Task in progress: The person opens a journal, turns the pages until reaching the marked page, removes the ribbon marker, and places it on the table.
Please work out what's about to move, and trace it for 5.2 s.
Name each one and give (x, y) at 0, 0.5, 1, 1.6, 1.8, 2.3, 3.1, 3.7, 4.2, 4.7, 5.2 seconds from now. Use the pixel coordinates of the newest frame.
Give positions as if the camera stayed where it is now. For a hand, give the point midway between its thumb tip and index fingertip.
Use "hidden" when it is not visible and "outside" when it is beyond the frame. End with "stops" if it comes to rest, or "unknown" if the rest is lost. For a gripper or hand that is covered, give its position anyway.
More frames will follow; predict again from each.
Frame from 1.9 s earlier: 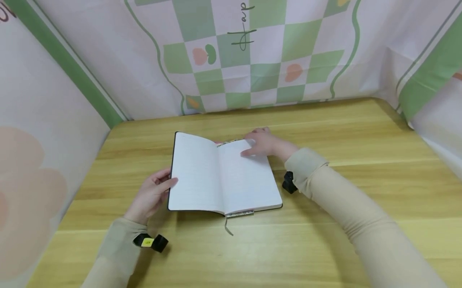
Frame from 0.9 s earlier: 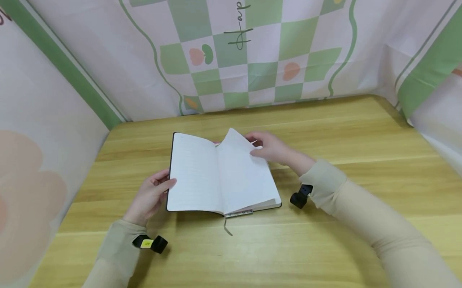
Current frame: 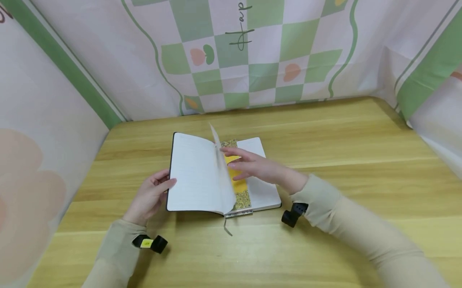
yellow bookmark with blue tassel: (237, 176) (237, 176) (237, 176) (237, 176) (237, 176) (237, 176) (232, 175) (249, 147) (278, 138) (279, 151) (278, 151)
right hand: (235, 157) (213, 183) (207, 191) (211, 181) (225, 159) (249, 150) (248, 161) (267, 134) (296, 126) (293, 139) (294, 141)

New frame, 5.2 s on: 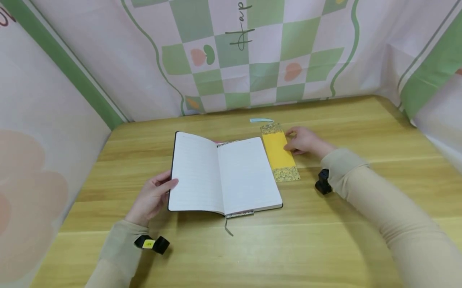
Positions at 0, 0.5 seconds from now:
right hand: (295, 141) (285, 133)

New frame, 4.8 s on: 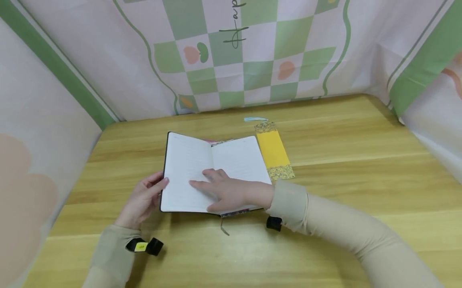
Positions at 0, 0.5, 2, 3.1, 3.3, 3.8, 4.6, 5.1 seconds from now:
right hand: (209, 195) (236, 164) (250, 157) (243, 155) (231, 160) (210, 196) (209, 198) (233, 161)

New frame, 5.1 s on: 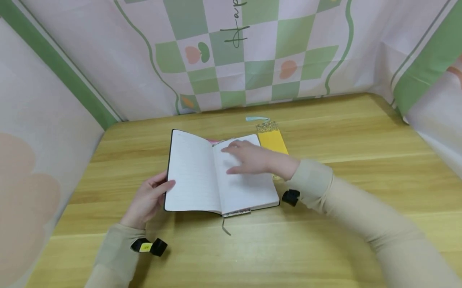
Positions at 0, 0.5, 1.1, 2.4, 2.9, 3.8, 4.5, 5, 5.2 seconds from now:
right hand: (234, 161) (248, 149) (249, 153) (254, 159) (245, 160) (212, 199) (215, 185) (253, 147) (255, 150)

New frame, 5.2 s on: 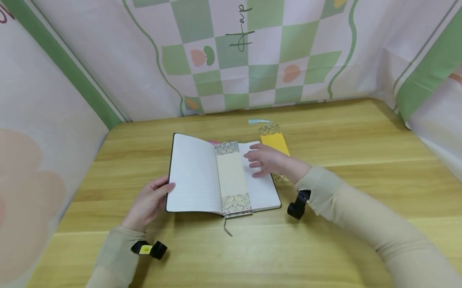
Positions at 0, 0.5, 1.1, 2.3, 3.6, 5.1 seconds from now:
cream bookmark with patterned ends: (233, 177) (231, 177) (233, 175) (305, 138) (304, 151) (303, 149)
right hand: (258, 152) (249, 160) (247, 159) (321, 126) (315, 142) (259, 144)

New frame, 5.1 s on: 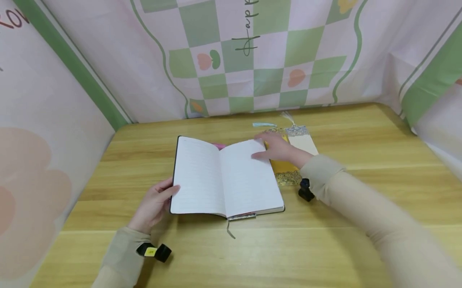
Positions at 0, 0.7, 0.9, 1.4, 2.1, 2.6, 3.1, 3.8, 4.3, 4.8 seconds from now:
right hand: (263, 146) (256, 153) (257, 154) (260, 154) (267, 153) (240, 165) (220, 200) (221, 200) (254, 149) (255, 145)

